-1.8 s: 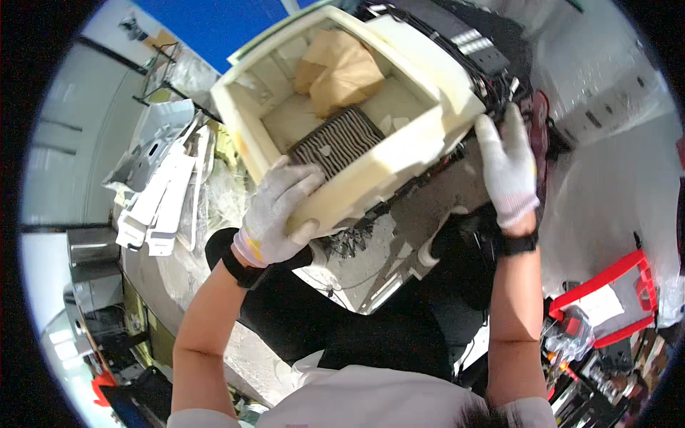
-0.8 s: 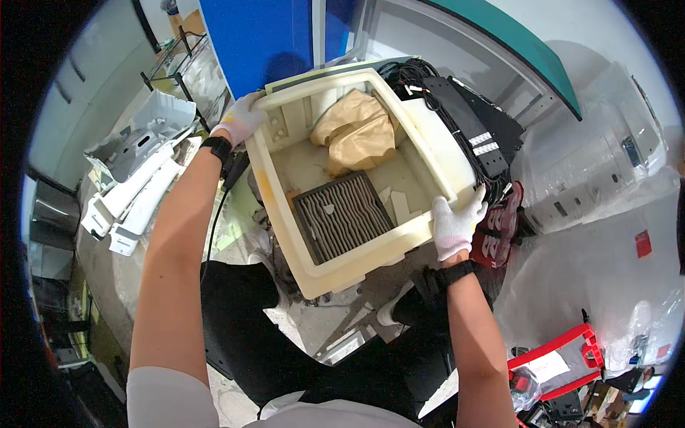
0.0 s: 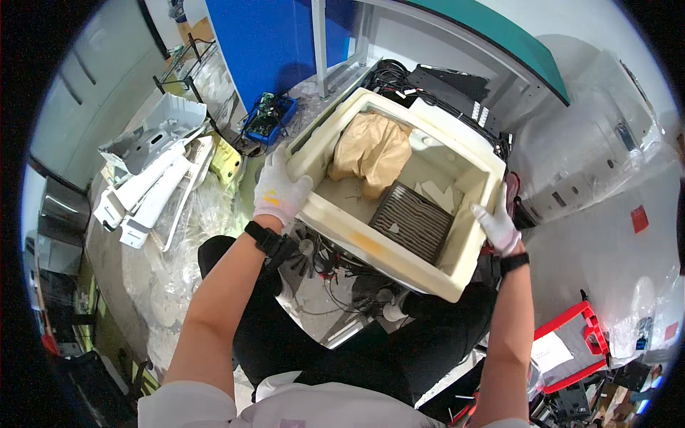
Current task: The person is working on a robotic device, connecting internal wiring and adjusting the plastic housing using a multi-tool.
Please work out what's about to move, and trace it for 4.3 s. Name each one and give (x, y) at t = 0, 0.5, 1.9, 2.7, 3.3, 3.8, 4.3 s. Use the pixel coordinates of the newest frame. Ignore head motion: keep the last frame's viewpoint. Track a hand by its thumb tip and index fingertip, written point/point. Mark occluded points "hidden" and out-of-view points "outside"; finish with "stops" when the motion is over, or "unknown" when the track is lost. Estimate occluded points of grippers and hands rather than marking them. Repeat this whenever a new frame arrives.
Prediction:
cream plastic robot body with black electronics: (401, 187) (402, 193) (418, 156) (440, 141) (448, 149) (453, 156) (449, 155)
left hand: (303, 176)/(282, 145) (304, 168)/(286, 138) (355, 99)/(367, 78) (381, 85)/(374, 83) (382, 101)/(372, 98) (398, 105)/(397, 81) (390, 96)/(392, 81)
right hand: (471, 207)/(506, 184) (464, 259)/(491, 247) (489, 237)/(504, 227) (519, 195)/(525, 187) (533, 197)/(531, 190) (533, 214)/(531, 203) (524, 212)/(525, 202)

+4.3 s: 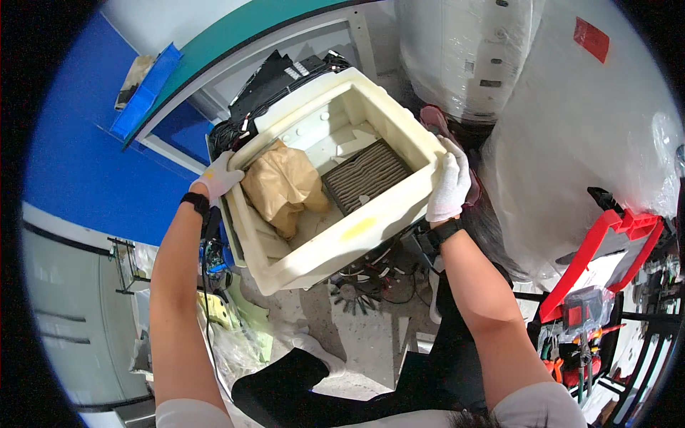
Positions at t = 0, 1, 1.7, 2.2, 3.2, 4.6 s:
cream plastic robot body with black electronics: (326, 177) (331, 168) (326, 167) (286, 182) (239, 244) (233, 261)
left hand: (241, 174)/(234, 154) (244, 186)/(235, 168) (234, 174)/(230, 151) (205, 227)/(201, 190) (191, 336)/(184, 330) (204, 328)/(195, 323)
right hand: (451, 155)/(445, 140) (504, 145)/(472, 128) (422, 181)/(438, 162) (381, 263)/(416, 231) (293, 234)/(283, 187) (294, 147)/(319, 151)

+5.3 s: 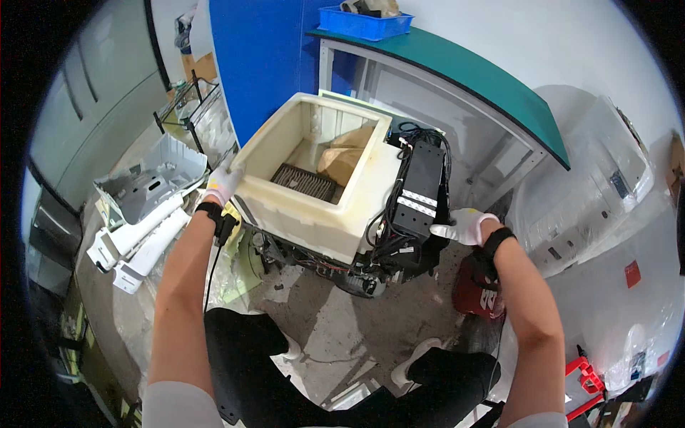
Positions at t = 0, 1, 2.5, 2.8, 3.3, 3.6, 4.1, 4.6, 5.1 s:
cream plastic robot body with black electronics: (342, 193) (343, 192) (387, 168) (388, 172) (390, 177) (395, 184) (413, 190) (415, 199) (425, 200)
left hand: (241, 165)/(232, 154) (278, 185)/(231, 189) (338, 223)/(332, 191) (400, 334)/(425, 301) (345, 245)/(361, 223) (377, 236)/(381, 203) (377, 205)/(375, 179) (363, 191)/(369, 179) (359, 181)/(367, 168)

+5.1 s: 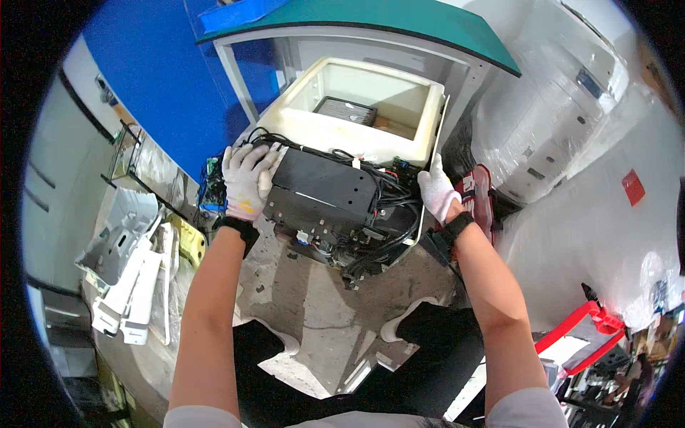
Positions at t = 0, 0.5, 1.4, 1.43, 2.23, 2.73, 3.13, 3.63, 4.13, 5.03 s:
cream plastic robot body with black electronics: (348, 160) (345, 159) (357, 187) (358, 189) (355, 211) (354, 198) (353, 199) (342, 209) (331, 213) (323, 220)
left hand: (265, 169)/(271, 152) (262, 170)/(268, 156) (244, 175)/(248, 165) (243, 174)/(247, 164) (294, 326)/(246, 303) (309, 321)/(243, 276) (307, 323)/(243, 293) (269, 325)/(222, 286) (248, 316)/(218, 281) (204, 313)/(204, 283)
right hand: (421, 175)/(438, 156) (418, 173)/(437, 153) (382, 241)/(422, 219) (377, 245)/(420, 223) (366, 322)/(379, 284) (494, 219)/(478, 205) (485, 215)/(469, 204) (472, 244)/(463, 232) (463, 250)/(449, 238) (403, 289)/(411, 277)

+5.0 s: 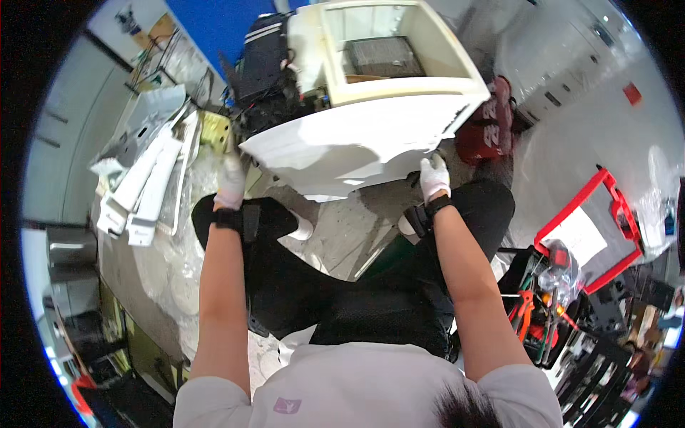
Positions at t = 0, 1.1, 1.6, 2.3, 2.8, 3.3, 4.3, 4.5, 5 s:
red folding hex key multi-tool: hidden hidden hidden hidden hidden (513, 321) (409, 175) (422, 162) (425, 164)
left hand: (227, 145)/(232, 128) (232, 155)/(227, 146) (227, 160)/(232, 155) (231, 149)/(231, 144) (216, 145)/(224, 140) (207, 149)/(211, 144) (416, 185)/(406, 175) (425, 164)/(419, 167) (425, 188)/(410, 162)
right hand: (424, 158)/(432, 153) (374, 197)/(371, 194) (370, 202)/(370, 200) (408, 181)/(411, 165) (563, 269)/(568, 262) (523, 300)/(528, 296) (435, 140)/(421, 149) (446, 125)/(430, 131) (456, 145)/(446, 147)

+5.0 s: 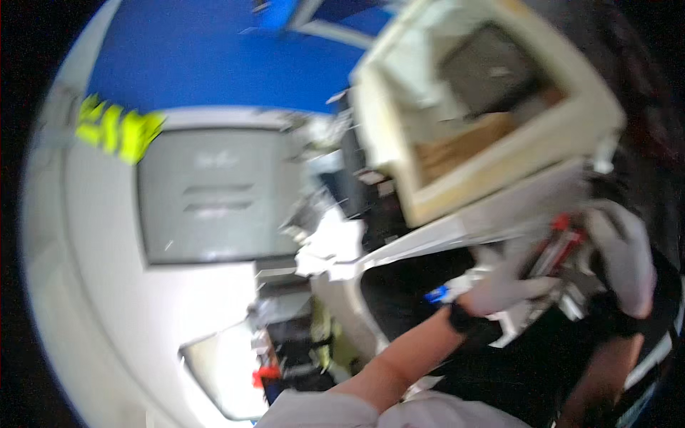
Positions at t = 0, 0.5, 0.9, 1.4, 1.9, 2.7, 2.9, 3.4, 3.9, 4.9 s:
red folding hex key multi-tool: (554, 251) (526, 275) (522, 283) (511, 281) (495, 301) (555, 266) (562, 265) (565, 257) (564, 258) (572, 255)
left hand: (550, 289)/(549, 234) (527, 276)/(538, 269) (513, 320)/(536, 272) (498, 312)/(523, 280) (506, 316)/(516, 280) (557, 294)/(562, 288) (570, 281)/(570, 273) (565, 275)/(566, 267) (561, 269)/(563, 252) (566, 264)/(574, 245)
right hand: (594, 218)/(584, 217) (563, 225)/(552, 236) (555, 212)/(543, 229) (523, 271)/(510, 228) (488, 318)/(489, 296) (571, 210)/(568, 200) (578, 205)/(570, 194) (575, 193)/(565, 184) (577, 195)/(566, 186) (583, 194)/(569, 188)

